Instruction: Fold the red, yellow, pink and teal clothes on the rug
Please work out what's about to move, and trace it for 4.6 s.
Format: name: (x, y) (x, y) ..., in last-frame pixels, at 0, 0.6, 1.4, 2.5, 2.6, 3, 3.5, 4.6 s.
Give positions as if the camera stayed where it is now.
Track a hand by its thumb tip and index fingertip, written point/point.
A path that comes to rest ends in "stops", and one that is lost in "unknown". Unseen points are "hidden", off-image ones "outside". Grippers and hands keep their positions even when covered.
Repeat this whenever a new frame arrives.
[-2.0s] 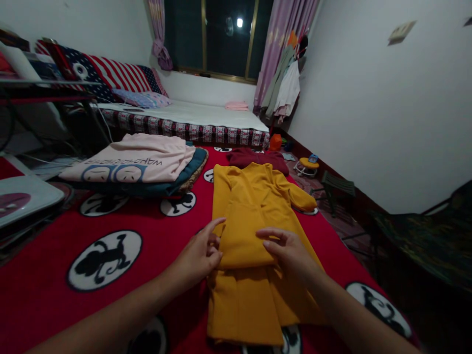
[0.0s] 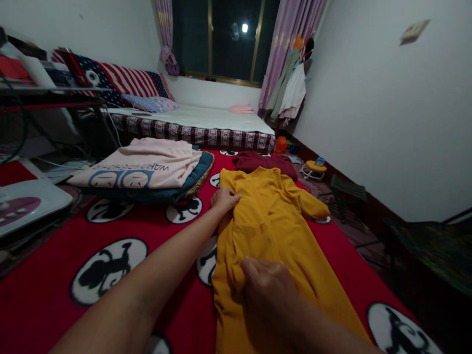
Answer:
yellow long-sleeved top: (269, 244) (268, 240) (270, 240) (267, 244) (266, 244) (264, 241) (260, 239) (254, 248)
left hand: (240, 196)/(234, 199) (236, 195)/(238, 187) (248, 200)/(239, 191) (252, 209)/(252, 204) (252, 208)/(255, 207) (255, 215)/(258, 214) (253, 186)/(252, 181) unknown
right hand: (251, 275)/(244, 277) (230, 291)/(240, 280) (225, 340)/(208, 302) (321, 170)/(319, 172) (304, 170)/(302, 167) (291, 232)/(287, 222) (312, 258)/(304, 244) (319, 276)/(311, 259)

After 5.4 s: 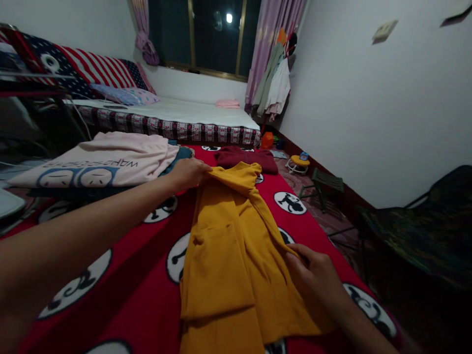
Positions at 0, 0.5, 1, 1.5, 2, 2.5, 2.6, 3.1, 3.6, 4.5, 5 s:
yellow long-sleeved top: (235, 244) (229, 245) (225, 241) (225, 227) (228, 227) (230, 226) (230, 227) (230, 228) (230, 226) (224, 223) (226, 222)
left hand: (203, 175)/(211, 172) (189, 158)/(198, 156) (239, 206)/(244, 198) (223, 183)/(225, 178) (219, 191)/(219, 188) (242, 213)/(235, 212) (244, 207)/(238, 207) (243, 203)/(241, 207) (224, 207)/(226, 205) (202, 202)/(199, 204) (199, 208)/(202, 196)
right hand: (289, 254)/(283, 248) (273, 267)/(267, 257) (258, 310)/(245, 302) (264, 175)/(262, 174) (255, 160)/(253, 161) (255, 166)/(248, 162) (257, 164)/(251, 162) (255, 167)/(252, 167) (253, 168)/(252, 169) (237, 166)/(240, 165) (249, 168)/(246, 165)

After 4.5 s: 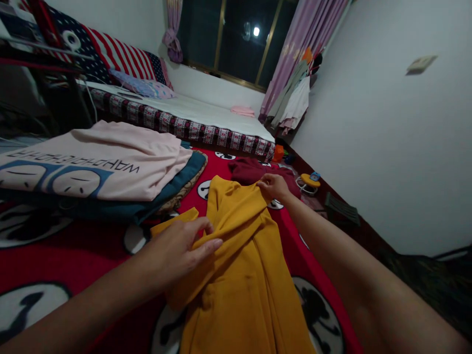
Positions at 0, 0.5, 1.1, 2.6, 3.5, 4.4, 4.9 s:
yellow long-sleeved top: (237, 264) (239, 261) (239, 260) (235, 271) (242, 321) (249, 303) (253, 308)
left hand: (218, 240)/(211, 238) (210, 243)/(216, 223) (227, 221)/(223, 227) (207, 209)/(209, 206) (204, 282)/(212, 285) (218, 257)/(221, 263) (226, 266)/(235, 264)
right hand: (257, 184)/(259, 184) (271, 189)/(267, 184) (256, 194)/(253, 189) (238, 205)/(238, 192) outside outside outside

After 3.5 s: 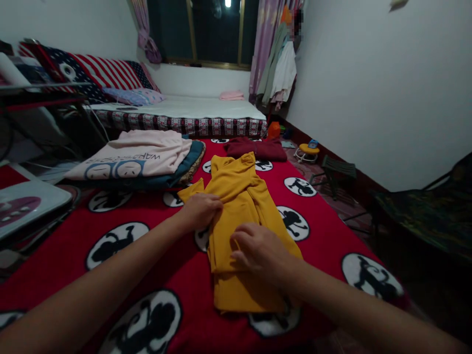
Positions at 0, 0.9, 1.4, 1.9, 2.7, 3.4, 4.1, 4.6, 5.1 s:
yellow long-sleeved top: (240, 222) (245, 218) (247, 217) (243, 222) (243, 223) (236, 222) (239, 225) (239, 213) (237, 210)
left hand: (216, 211)/(222, 214) (223, 199)/(226, 203) (228, 201)/(234, 201) (245, 231)/(246, 229) (241, 255)/(229, 257) (217, 157)/(223, 158) (255, 210)/(247, 212) (252, 218)/(254, 213) (252, 220)/(254, 220)
right hand: (234, 252)/(233, 244) (220, 257)/(217, 257) (202, 276)/(210, 256) (264, 244)/(270, 237) (266, 239)/(262, 240) (266, 244)/(261, 245) (263, 283)/(259, 284) (251, 161)/(255, 166) (252, 163)/(255, 161)

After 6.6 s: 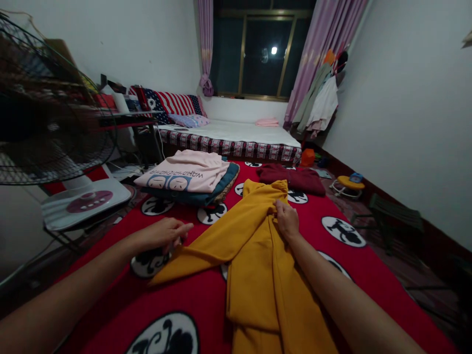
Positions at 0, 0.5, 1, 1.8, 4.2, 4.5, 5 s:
yellow long-sleeved top: (261, 250) (263, 250) (271, 252) (269, 247) (271, 262) stops
left hand: (197, 230)/(186, 243) (189, 250)/(186, 240) outside/(291, 302) (276, 234)/(273, 235) (281, 244)/(293, 247) (233, 273)/(254, 285) (241, 273)/(262, 282)
right hand: (277, 202)/(273, 203) (254, 206)/(250, 196) (281, 189)/(277, 190) unknown

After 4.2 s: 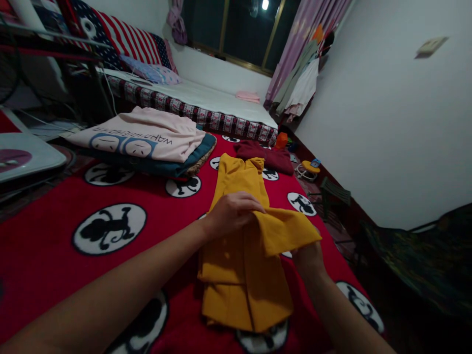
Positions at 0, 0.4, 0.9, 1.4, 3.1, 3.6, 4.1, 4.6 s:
yellow long-sleeved top: (243, 230) (244, 230) (243, 229) (253, 183) (241, 198) (237, 196) (238, 194) (237, 200)
left hand: (253, 214)/(264, 216) (205, 242)/(225, 251) (213, 241)/(233, 248) (235, 175)/(232, 175) (222, 188)/(219, 191) (217, 186)/(215, 193) (218, 185)/(224, 178) (235, 178)/(232, 166)

